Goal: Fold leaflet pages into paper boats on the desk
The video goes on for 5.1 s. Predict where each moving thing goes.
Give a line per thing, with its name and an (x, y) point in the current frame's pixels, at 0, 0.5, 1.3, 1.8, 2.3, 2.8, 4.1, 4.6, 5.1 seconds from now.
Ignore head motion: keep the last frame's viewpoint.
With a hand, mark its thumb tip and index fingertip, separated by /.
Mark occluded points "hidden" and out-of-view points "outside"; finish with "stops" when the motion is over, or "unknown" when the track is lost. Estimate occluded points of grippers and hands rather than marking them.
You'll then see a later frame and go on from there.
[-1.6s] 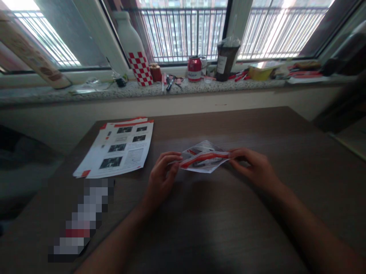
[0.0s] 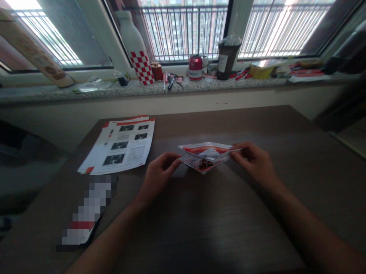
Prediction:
folded paper boat: (206, 157) (204, 161) (202, 161) (200, 161) (200, 162) (199, 162) (201, 164) (201, 166) (201, 172)
left hand: (181, 160)/(181, 159) (180, 163)/(176, 148) (178, 165)/(180, 156) (180, 161)/(179, 160) (179, 162)/(178, 161) (179, 163)/(179, 162) (189, 181)/(195, 175) (189, 182)/(196, 179) (189, 182)/(196, 182)
right hand: (232, 154)/(233, 151) (228, 158)/(226, 155) (227, 157)/(223, 155) (225, 158)/(218, 155) (223, 160)/(217, 157) (214, 172)/(208, 161) (206, 179)/(199, 175) (206, 181)/(202, 178) (209, 172)/(205, 166)

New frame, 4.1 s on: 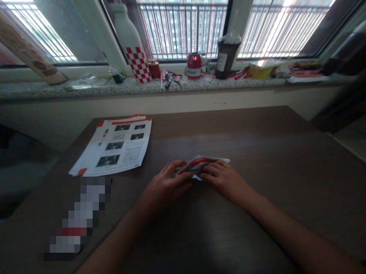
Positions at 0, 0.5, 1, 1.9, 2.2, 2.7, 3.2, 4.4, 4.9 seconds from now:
folded paper boat: (200, 165) (200, 168) (199, 174) (199, 171) (198, 170) (198, 169) (200, 168) (199, 167) (201, 165)
left hand: (187, 183)/(193, 177) (187, 184)/(194, 181) (187, 184)/(194, 184) (192, 180)/(194, 180) (192, 180)/(195, 178) (191, 168)/(189, 170) (192, 164)/(190, 169) (186, 177)/(191, 174) (186, 174)/(186, 175)
right hand: (204, 180)/(198, 177) (205, 183)/(200, 180) (208, 173)/(203, 168) (203, 170)/(195, 167) (203, 169)/(197, 166) (206, 172)/(204, 170) (209, 169)/(210, 170) (207, 166)/(208, 167) (220, 169)/(215, 164)

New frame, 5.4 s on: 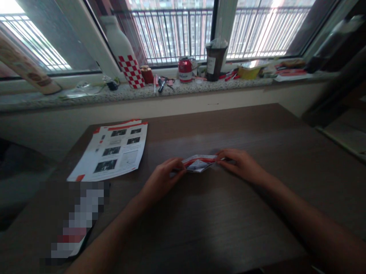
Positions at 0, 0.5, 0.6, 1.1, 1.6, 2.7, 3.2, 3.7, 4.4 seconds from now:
folded paper boat: (200, 163) (220, 137) (224, 134) (239, 129) stops
left hand: (185, 172)/(185, 172) (186, 165)/(189, 157) (185, 166)/(187, 160) (184, 170)/(187, 167) (185, 172)/(188, 170) (184, 177)/(189, 170) (159, 162)/(160, 156) (144, 163)/(146, 158) (139, 162)/(136, 154)
right hand: (219, 163)/(216, 163) (238, 145)/(238, 144) (242, 141)/(242, 141) (252, 135)/(252, 136) (256, 135)/(257, 127) (210, 170)/(203, 162) stops

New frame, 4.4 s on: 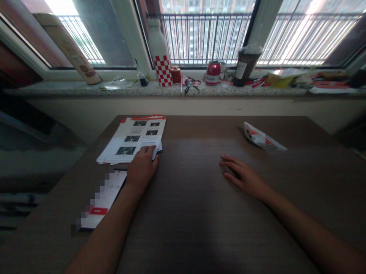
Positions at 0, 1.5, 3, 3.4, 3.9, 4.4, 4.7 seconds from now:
leaflet page with several dark photos: (136, 140) (183, 144) (215, 163) (216, 161) stops
left hand: (157, 155)/(155, 147) (181, 171)/(190, 163) (196, 186)/(199, 188) (190, 169)/(191, 172) (181, 168)/(183, 156) (181, 167)/(180, 151) (182, 166)/(177, 151)
right hand: (226, 175)/(220, 166) (228, 171)/(222, 162) (224, 186)/(217, 174) (224, 185)/(216, 180) (229, 176)/(222, 170) (229, 174)/(218, 167) (226, 180)/(218, 169)

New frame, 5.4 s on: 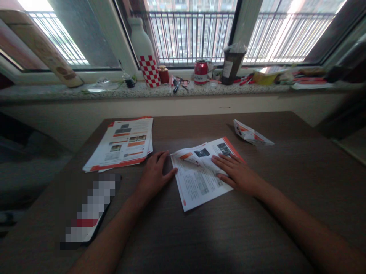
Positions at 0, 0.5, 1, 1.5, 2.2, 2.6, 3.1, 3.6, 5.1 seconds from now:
leaflet page with several dark photos: (207, 156) (207, 155) (208, 153) (208, 150) (210, 154) (213, 152) (213, 158) (214, 161) (238, 172)
leaflet page with one dark photo: (202, 182) (202, 182) (200, 180) (201, 180) (200, 181) (203, 176) (199, 183) (200, 182) (190, 186)
left hand: (175, 168)/(169, 153) (174, 168)/(170, 153) (185, 176)/(184, 158) (187, 182)/(185, 162) (190, 174)/(188, 159) (201, 175)/(200, 158) (197, 183)/(198, 163) stops
right hand: (218, 177)/(210, 160) (218, 174)/(213, 157) (219, 173)/(214, 155) (220, 169)/(217, 153) (217, 177)/(212, 159) (216, 180)/(214, 160) (215, 184)/(211, 167) (208, 167)/(201, 154) (235, 172)/(238, 153)

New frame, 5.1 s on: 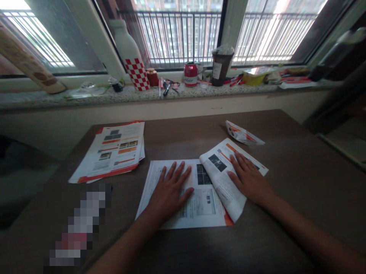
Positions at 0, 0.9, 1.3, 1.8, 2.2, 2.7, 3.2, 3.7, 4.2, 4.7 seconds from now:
leaflet page with several dark photos: (232, 174) (237, 188) (239, 194) (229, 195) (212, 193) (198, 192) (202, 190) (189, 174) (189, 174) (195, 177)
leaflet page with one dark photo: (184, 192) (177, 189) (178, 191) (169, 171) (129, 147) (120, 150) (114, 152) stops
left hand: (190, 188)/(191, 169) (167, 170)/(167, 158) (169, 172)/(164, 160) (148, 160)/(146, 161) (109, 147)/(105, 148) (105, 148)/(96, 146) (192, 201)/(196, 178) (193, 185)/(192, 168) (191, 177)/(190, 162) (190, 189)/(194, 170)

